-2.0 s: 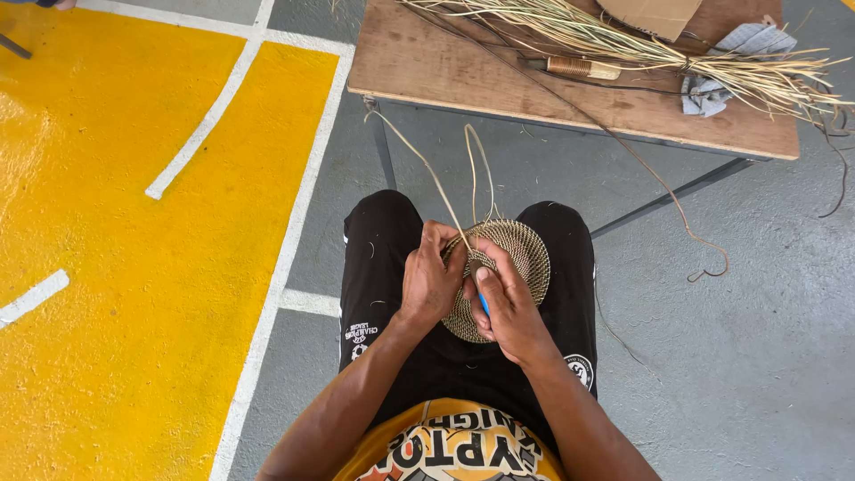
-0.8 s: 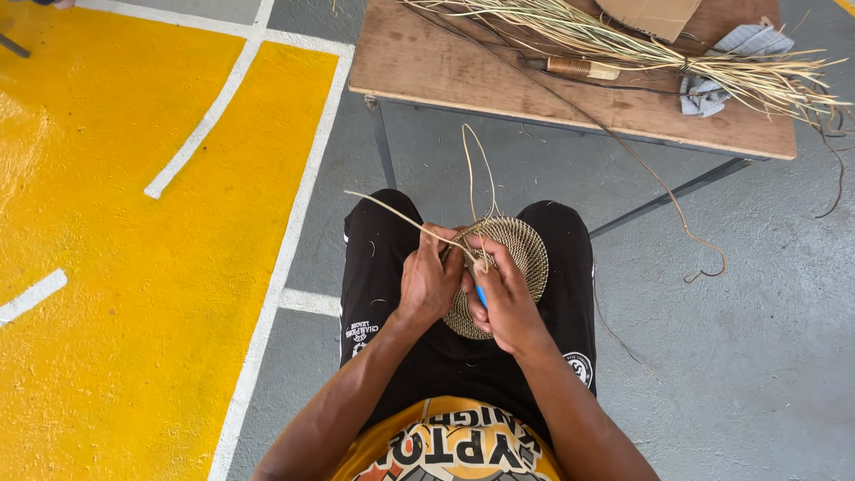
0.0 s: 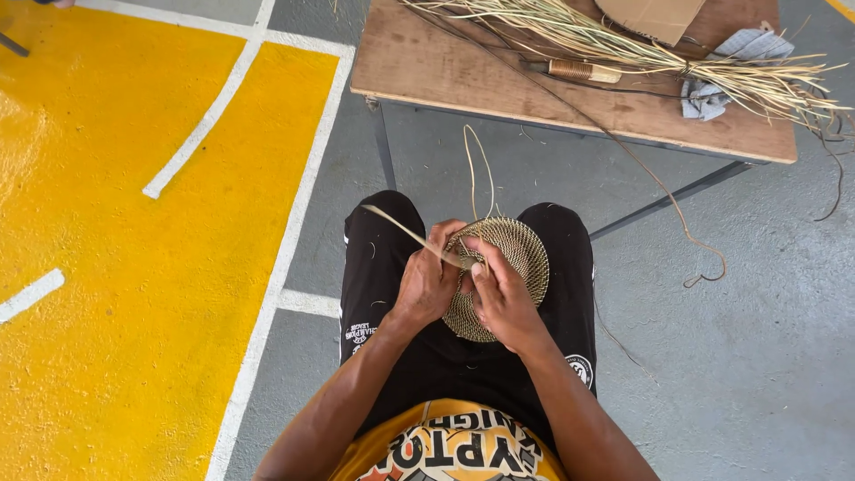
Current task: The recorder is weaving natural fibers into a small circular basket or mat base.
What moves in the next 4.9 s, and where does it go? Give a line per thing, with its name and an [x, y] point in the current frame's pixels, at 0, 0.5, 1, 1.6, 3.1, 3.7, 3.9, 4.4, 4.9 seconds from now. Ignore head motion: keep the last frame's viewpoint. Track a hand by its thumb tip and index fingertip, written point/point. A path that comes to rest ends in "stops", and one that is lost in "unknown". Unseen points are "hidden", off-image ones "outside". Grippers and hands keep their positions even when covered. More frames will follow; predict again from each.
round woven fiber basket: [496, 277] [500, 272] [499, 273] [466, 276] [468, 296] [466, 287] [474, 295] stops
awl with blue-tipped handle: [478, 289] [487, 279] [481, 281] hidden hidden [705, 300] [573, 272] [533, 237] [531, 237]
left hand: [452, 250]/[459, 223] [461, 237]/[455, 224] [459, 249]/[455, 227] [450, 231]/[460, 219] [472, 240]/[470, 239] [461, 229]/[458, 231] [472, 241]/[468, 240] [475, 256]/[469, 251] [474, 257]/[469, 253]
right hand: [477, 264]/[463, 244] [488, 255]/[475, 233] [480, 266]/[470, 240] [513, 282]/[501, 260] [497, 262]/[504, 255] [667, 245]/[677, 234] [544, 241]/[556, 217] [500, 228]/[500, 222] [500, 230]/[500, 223]

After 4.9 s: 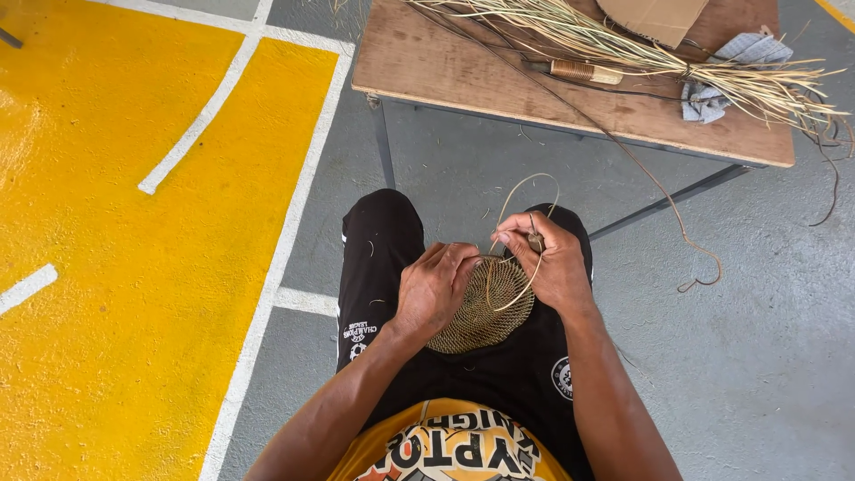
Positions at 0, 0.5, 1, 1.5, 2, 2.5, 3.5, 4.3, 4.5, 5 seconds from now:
awl with blue-tipped handle: [534, 242] [529, 245] [529, 247] [527, 247] [531, 277] [529, 279] [521, 235] hidden hidden hidden
left hand: [477, 262]/[473, 257] [477, 263]/[473, 259] [480, 267]/[474, 263] [480, 264]/[474, 261] [474, 252]/[467, 247] [467, 255]/[463, 255] [467, 262]/[494, 248] [463, 254]/[478, 226] [462, 244]/[478, 228] [459, 242]/[474, 220]
right hand: [503, 235]/[504, 228] [495, 248]/[499, 239] [493, 255]/[496, 242] [493, 256]/[489, 222] [508, 265]/[512, 256] [506, 272]/[509, 263] [494, 231]/[491, 233] [462, 295]/[459, 270] [471, 288]/[458, 283] [475, 282]/[461, 267]

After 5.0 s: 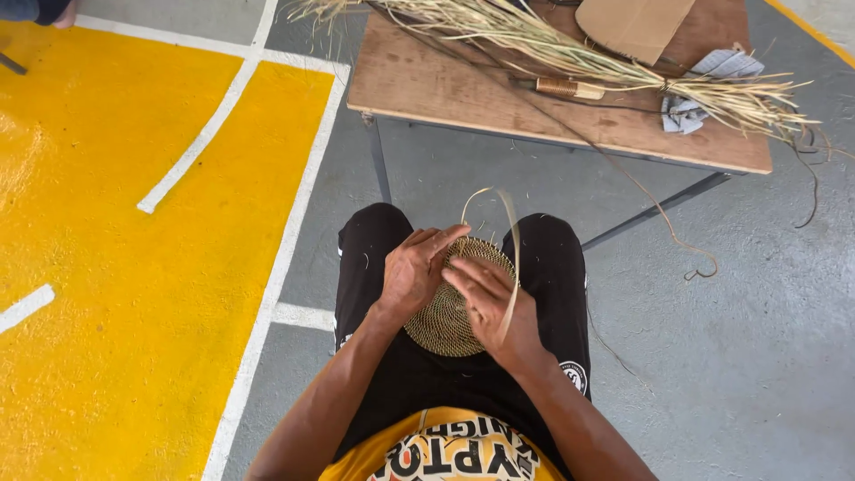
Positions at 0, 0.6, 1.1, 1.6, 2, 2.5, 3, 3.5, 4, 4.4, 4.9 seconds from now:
awl with blue-tipped handle: hidden hidden [533, 284] [527, 283] [529, 284] [524, 265] hidden hidden hidden [524, 238] [522, 241]
left hand: [449, 247]/[464, 225] [462, 252]/[473, 235] [475, 249]/[473, 223] [479, 261]/[466, 257] [471, 254]/[471, 248] [471, 260]/[476, 253] [463, 239]/[459, 239] [459, 230]/[456, 230] [471, 245]/[461, 240] [474, 251]/[472, 247] [475, 254]/[472, 250]
right hand: [466, 285]/[451, 271] [450, 331]/[438, 314] [516, 261]/[509, 251] [498, 263]/[503, 257] [500, 268]/[502, 259] [502, 251]/[504, 250] [485, 262]/[497, 257] [472, 284]/[456, 281] [476, 227]/[472, 207] [494, 229]/[493, 225] [489, 243]/[487, 240]

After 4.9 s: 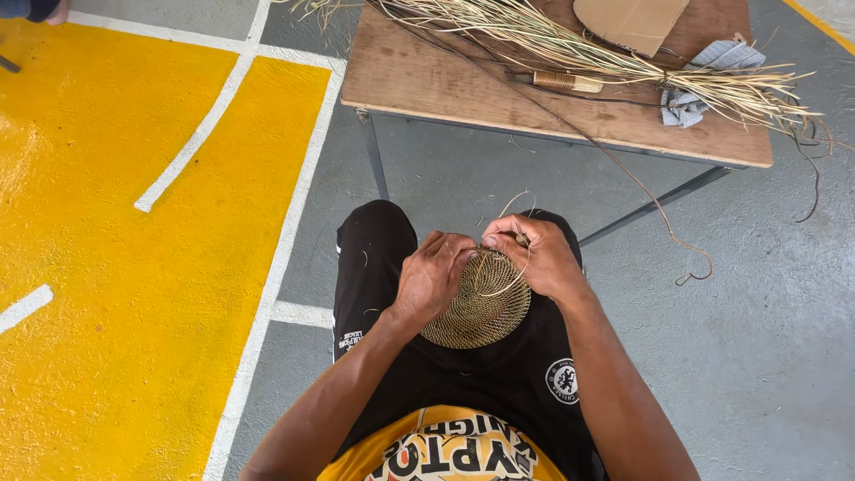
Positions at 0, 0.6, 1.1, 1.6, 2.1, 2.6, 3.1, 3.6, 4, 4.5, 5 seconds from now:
round woven fiber basket: [474, 299] [474, 304] [468, 306] [475, 307] [466, 295] [468, 289] [466, 270] [466, 278] [465, 276] [447, 296] [468, 248]
awl with blue-tipped handle: [521, 239] [517, 248] [514, 286] [522, 238] hidden hidden hidden hidden hidden [547, 267] [537, 299]
left hand: [474, 252]/[471, 248] [471, 256]/[470, 251] [466, 251]/[463, 249] [467, 255]/[491, 237] [457, 240]/[476, 223] [460, 242]/[476, 220] [444, 222]/[460, 203] [444, 221]/[464, 206] [442, 228]/[463, 212] [459, 234]/[473, 200] [414, 210]/[409, 202]
right hand: [488, 241]/[485, 238] [488, 247]/[482, 237] [486, 266]/[490, 255] [499, 237]/[498, 233] [472, 255]/[477, 247] [466, 272]/[454, 257] [439, 317]/[435, 281] [473, 261]/[465, 246] [455, 281]/[445, 275] [514, 250]/[515, 230] [516, 256]/[520, 244]

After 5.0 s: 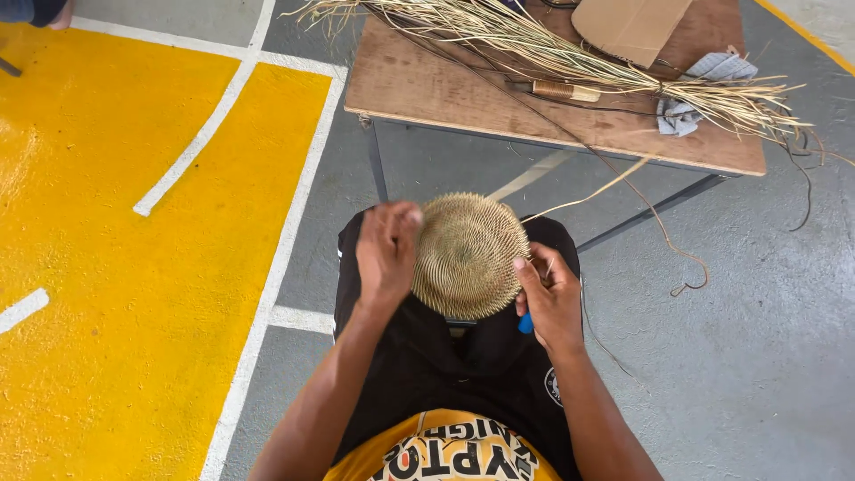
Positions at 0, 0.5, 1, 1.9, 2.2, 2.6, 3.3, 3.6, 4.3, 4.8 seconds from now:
round woven fiber basket: [466, 255] [441, 244] [450, 234] [455, 273] [455, 274] [456, 280] [462, 290] stops
awl with blue-tipped handle: [533, 306] [497, 300] hidden hidden hidden hidden hidden hidden hidden hidden
knife with wrapped wooden handle: [553, 90] [553, 90] [553, 90] [543, 98] [579, 43] [593, 275] [519, 352] [521, 354] [547, 353] [518, 363]
left hand: [413, 217]/[409, 208] [481, 269]/[467, 257] [428, 246]/[430, 249] [471, 321]/[467, 307] [478, 329]/[475, 315] [482, 334]/[479, 319] [491, 352]/[489, 336] [492, 350]/[489, 334] [489, 352]/[493, 311] [491, 354]/[498, 317]
right hand: [514, 264]/[517, 252] [473, 293]/[487, 270] [571, 135]/[560, 132] [537, 112]/[535, 96] [563, 62]/[581, 41] [599, 263]/[591, 251] [511, 361]/[531, 303] [511, 364]/[531, 304] [536, 359]/[541, 327] [508, 374]/[529, 314]

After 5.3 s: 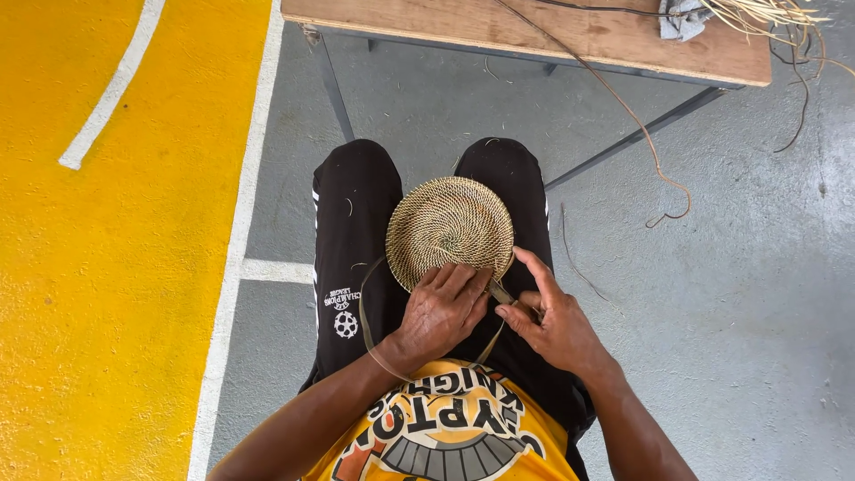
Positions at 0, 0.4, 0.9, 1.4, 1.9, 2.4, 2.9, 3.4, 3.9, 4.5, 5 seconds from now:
knife with wrapped wooden handle: [514, 303] [519, 299] [528, 294] [533, 291] [655, 246] [513, 302] [518, 300] [526, 290] [532, 286] [537, 281] [670, 235]
right hand: [502, 312]/[523, 250] [509, 308]/[525, 251] [515, 306]/[524, 251] [523, 305]/[524, 251] [626, 241]/[632, 205] [502, 313]/[522, 251] [506, 309]/[523, 253] [514, 300]/[524, 254] [521, 301]/[521, 251] [528, 298]/[519, 256] [641, 240]/[643, 209]

